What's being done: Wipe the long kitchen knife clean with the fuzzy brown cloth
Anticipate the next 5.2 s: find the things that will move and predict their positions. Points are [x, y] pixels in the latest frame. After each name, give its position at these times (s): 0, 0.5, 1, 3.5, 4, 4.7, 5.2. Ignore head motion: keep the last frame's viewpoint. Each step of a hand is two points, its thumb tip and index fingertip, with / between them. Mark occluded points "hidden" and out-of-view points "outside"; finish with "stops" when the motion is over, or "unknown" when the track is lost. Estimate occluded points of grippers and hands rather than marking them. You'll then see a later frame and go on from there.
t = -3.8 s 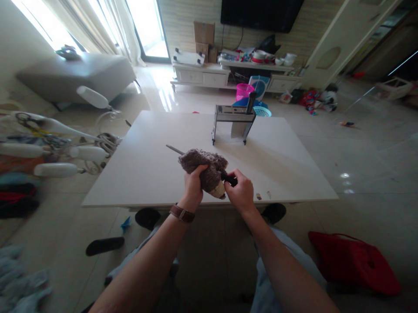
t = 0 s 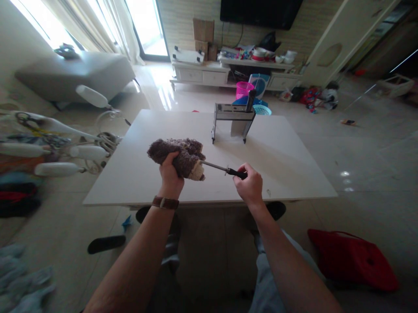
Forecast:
fuzzy brown cloth: hidden [185, 159] [194, 162] hidden [182, 156] [198, 163] [208, 168]
right hand: [237, 176]/[237, 174] [229, 179]/[230, 178] [225, 180]/[225, 179] [233, 178]/[234, 178] [230, 179]/[229, 179] stops

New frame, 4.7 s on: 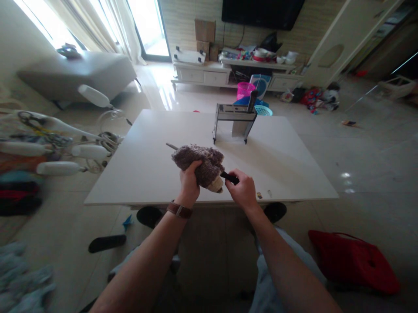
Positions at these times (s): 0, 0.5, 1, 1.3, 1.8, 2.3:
fuzzy brown cloth: [201, 163] [210, 168] [211, 169] [208, 166] [205, 163] [182, 156]
long black-handled knife: [225, 175] [228, 175] [230, 173] [227, 172] [227, 171] [217, 170]
left hand: [202, 160]/[198, 157] [218, 168]/[211, 163] [216, 166]/[210, 163] [214, 165]/[207, 161] [211, 163]/[204, 158] [187, 153]/[182, 150]
right hand: [228, 179]/[226, 180] [230, 178]/[228, 180] [235, 173]/[231, 176] [230, 174]/[228, 174] [228, 174]/[228, 173] [226, 176]/[225, 175]

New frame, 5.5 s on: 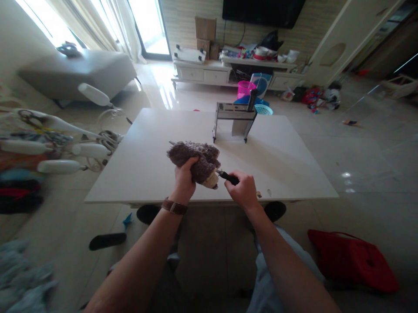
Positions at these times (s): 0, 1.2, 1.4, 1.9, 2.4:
fuzzy brown cloth: hidden [186, 157] [207, 164] [199, 160] [211, 165]

